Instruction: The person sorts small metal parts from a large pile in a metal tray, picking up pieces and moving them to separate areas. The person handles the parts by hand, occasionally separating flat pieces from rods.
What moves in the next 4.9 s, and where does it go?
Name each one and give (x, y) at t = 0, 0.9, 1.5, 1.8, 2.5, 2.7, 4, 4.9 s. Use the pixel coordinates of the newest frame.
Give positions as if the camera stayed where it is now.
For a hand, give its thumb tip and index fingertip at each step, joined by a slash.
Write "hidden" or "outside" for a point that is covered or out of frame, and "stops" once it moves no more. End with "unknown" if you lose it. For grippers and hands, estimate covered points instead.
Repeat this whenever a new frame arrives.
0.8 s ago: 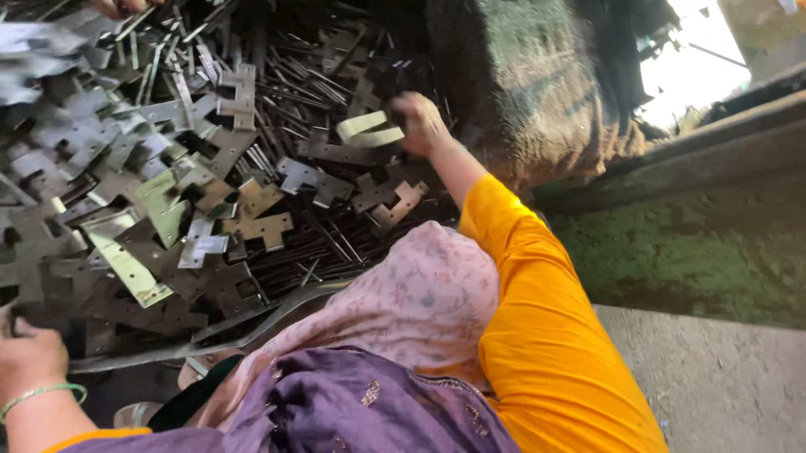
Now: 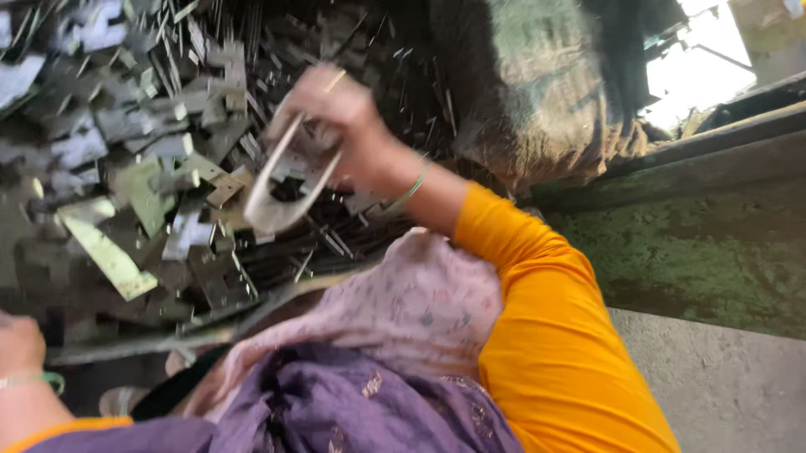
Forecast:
U-shaped metal rod: (292, 170) (310, 105) (359, 125) (348, 103) (398, 77) (283, 99) outside outside
right hand: (301, 153)/(304, 131) (330, 109)/(338, 91) (364, 118)/(365, 121) (336, 94)/(342, 102) (396, 85)/(395, 103) (296, 104)/(301, 112) (364, 179)/(325, 147) (371, 127)/(371, 113)

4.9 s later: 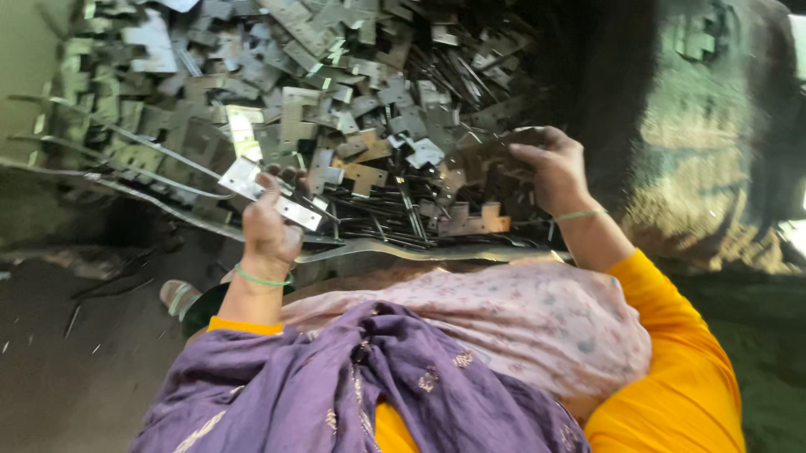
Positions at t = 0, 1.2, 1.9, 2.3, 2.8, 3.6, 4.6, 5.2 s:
shiny notched hinge plate: (268, 195) (367, 166) (561, 170) (671, 172) hidden hidden hidden hidden
dark notched hinge plate: (499, 151) (381, 172) (565, 178) (669, 180) hidden hidden hidden hidden
dull steel hinge plate: hidden hidden hidden (362, 164) (358, 174) (326, 133) (662, 97) (673, 132)
brownish hinge plate: hidden hidden hidden hidden (485, 179) (498, 176) (663, 128) (671, 167)
left hand: (285, 176)/(283, 171) (372, 177)/(413, 167) (306, 151)/(294, 132) (354, 175)/(356, 160) (375, 175)/(370, 136) (341, 135)/(347, 136) (282, 156)/(246, 135) (308, 160)/(301, 126)
right hand: (517, 147)/(521, 136) (415, 223)/(396, 185) (630, 142)/(650, 114) (469, 196)/(451, 166) (492, 189)/(488, 171) (513, 186)/(507, 160) (653, 152)/(677, 129) (458, 172)/(448, 143)

